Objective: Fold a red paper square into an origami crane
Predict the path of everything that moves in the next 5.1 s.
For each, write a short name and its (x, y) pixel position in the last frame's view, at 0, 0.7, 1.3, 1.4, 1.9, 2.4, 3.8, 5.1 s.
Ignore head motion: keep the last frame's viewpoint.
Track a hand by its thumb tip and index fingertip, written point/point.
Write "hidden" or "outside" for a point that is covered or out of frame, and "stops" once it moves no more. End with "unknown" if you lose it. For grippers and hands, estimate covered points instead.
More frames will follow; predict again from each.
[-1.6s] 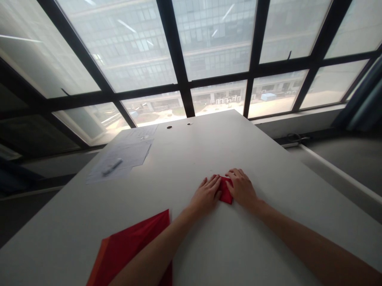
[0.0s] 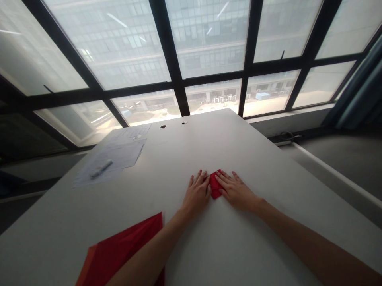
left hand: (209, 186)/(212, 176) (217, 192)/(216, 174) (217, 191)/(215, 174) (217, 191)/(215, 174) (217, 193)/(218, 177) (217, 194)/(216, 176) (219, 199)/(217, 178) (209, 187)/(218, 180)
right hand: (221, 190)/(213, 177) (223, 188)/(219, 173) (219, 189)/(214, 176) (221, 187)/(218, 173) (228, 174)/(226, 170) (226, 181)/(221, 177) (222, 187)/(214, 179) (226, 175)/(222, 173)

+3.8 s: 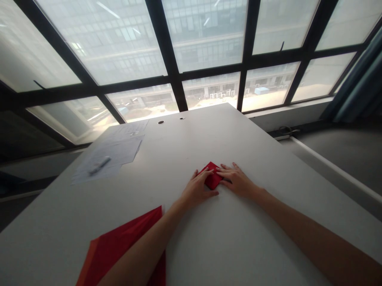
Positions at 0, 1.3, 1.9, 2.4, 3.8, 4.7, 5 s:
small folded red origami paper: (213, 176) (214, 177) (212, 175) (212, 175) (211, 181) (215, 164) (210, 173)
left hand: (217, 192)/(215, 172) (207, 181)/(217, 174) (216, 186)/(214, 169) (214, 185)/(213, 169) (206, 179)/(205, 170) (200, 169)/(194, 158) (192, 174)/(193, 162)
right hand: (221, 181)/(213, 173) (225, 169)/(220, 167) (213, 188)/(213, 170) (215, 184)/(213, 171) (219, 176)/(217, 173) (224, 166)/(221, 167) (220, 174)/(218, 177)

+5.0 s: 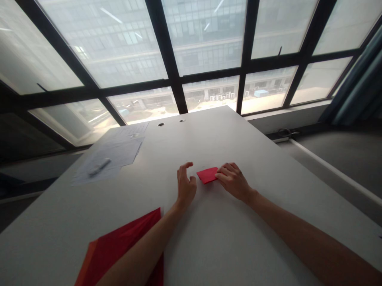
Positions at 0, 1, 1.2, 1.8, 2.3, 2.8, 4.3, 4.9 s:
small folded red origami paper: (209, 175) (212, 173) (209, 171) (216, 174) (215, 174) (210, 174) (210, 175) (217, 170)
left hand: (191, 177)/(192, 164) (208, 183)/(214, 176) (215, 188)/(214, 173) (216, 191)/(219, 177) (215, 189)/(219, 178) (214, 186)/(215, 170) (206, 179)/(208, 177) (209, 180)/(209, 183)
right hand: (218, 176)/(217, 179) (218, 179)/(217, 181) (217, 184)/(214, 176) (224, 172)/(224, 169) (223, 174)/(218, 167) (216, 183)/(211, 177) (220, 176)/(217, 170) (227, 166)/(226, 169)

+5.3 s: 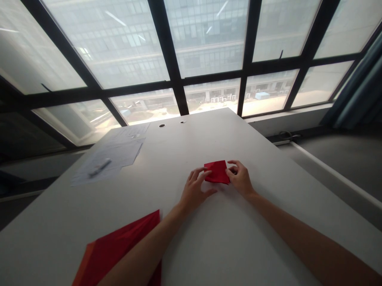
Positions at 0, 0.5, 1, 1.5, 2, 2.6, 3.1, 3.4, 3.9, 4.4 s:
small folded red origami paper: (217, 172) (206, 172) (213, 177) (214, 178) (214, 182) (222, 184) (224, 193) (225, 200) (221, 201) (223, 202)
left hand: (214, 188)/(213, 173) (201, 173)/(204, 175) (209, 178)/(204, 164) (205, 176)/(206, 169) (202, 173)/(204, 167) (223, 199)/(224, 185) (220, 199)/(224, 199) (222, 203)/(219, 201) (215, 190)/(213, 191) (219, 202)/(223, 192)
right hand: (226, 169)/(227, 163) (223, 171)/(222, 159) (218, 179)/(217, 164) (221, 174)/(220, 165) (223, 175)/(223, 166) (230, 180)/(224, 168) (231, 199)/(227, 197) (230, 193)/(230, 196) (228, 195)/(228, 197) (225, 191)/(224, 194)

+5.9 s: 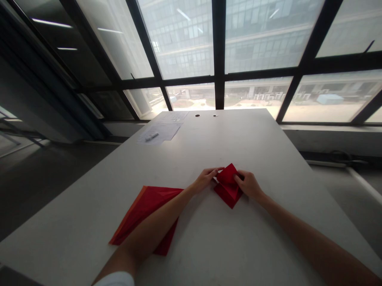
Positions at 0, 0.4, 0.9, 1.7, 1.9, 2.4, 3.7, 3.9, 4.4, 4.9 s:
small folded red origami paper: (229, 186) (231, 188) (228, 181) (232, 181) (233, 180) (233, 180) (230, 180) stops
left hand: (219, 170)/(224, 168) (226, 178)/(227, 168) (220, 171)/(221, 163) (230, 184)/(232, 177) (231, 186)/(233, 181) (229, 184)/(230, 183) (225, 179)/(232, 177) (225, 180)/(232, 176) (230, 191)/(235, 176) (230, 197)/(237, 183)
right hand: (235, 175)/(234, 180) (233, 175)/(233, 179) (238, 174)/(236, 173) (238, 174)/(236, 175) (239, 174)/(237, 173) (244, 172)/(240, 172) (243, 173)/(240, 169) (243, 173)/(240, 169) (231, 190)/(227, 174) (237, 183)/(239, 170)

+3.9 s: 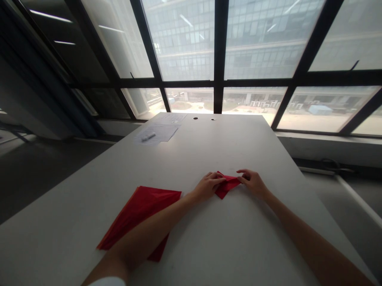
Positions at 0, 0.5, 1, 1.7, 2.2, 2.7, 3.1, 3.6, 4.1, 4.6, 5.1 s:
small folded red origami paper: (226, 184) (225, 182) (226, 182) (226, 183) (225, 180) (228, 179) (226, 180) (226, 180) (229, 176) (229, 178) (228, 179)
left hand: (220, 184)/(228, 180) (225, 195)/(230, 180) (225, 201)/(232, 187) (225, 198)/(227, 178) (221, 186)/(222, 172) (222, 191)/(225, 178) (220, 188)/(223, 178) (219, 186)/(224, 177) (217, 186)/(220, 175) (217, 184)/(224, 182) (218, 186)/(220, 186)
right hand: (238, 177)/(236, 173) (226, 194)/(223, 178) (232, 187)/(235, 174) (229, 189)/(228, 175) (229, 188)/(230, 174) (240, 179)/(247, 169) (231, 184)/(231, 173) (232, 185)/(232, 172) (229, 187)/(226, 176) (228, 190)/(224, 180) (227, 190)/(224, 183)

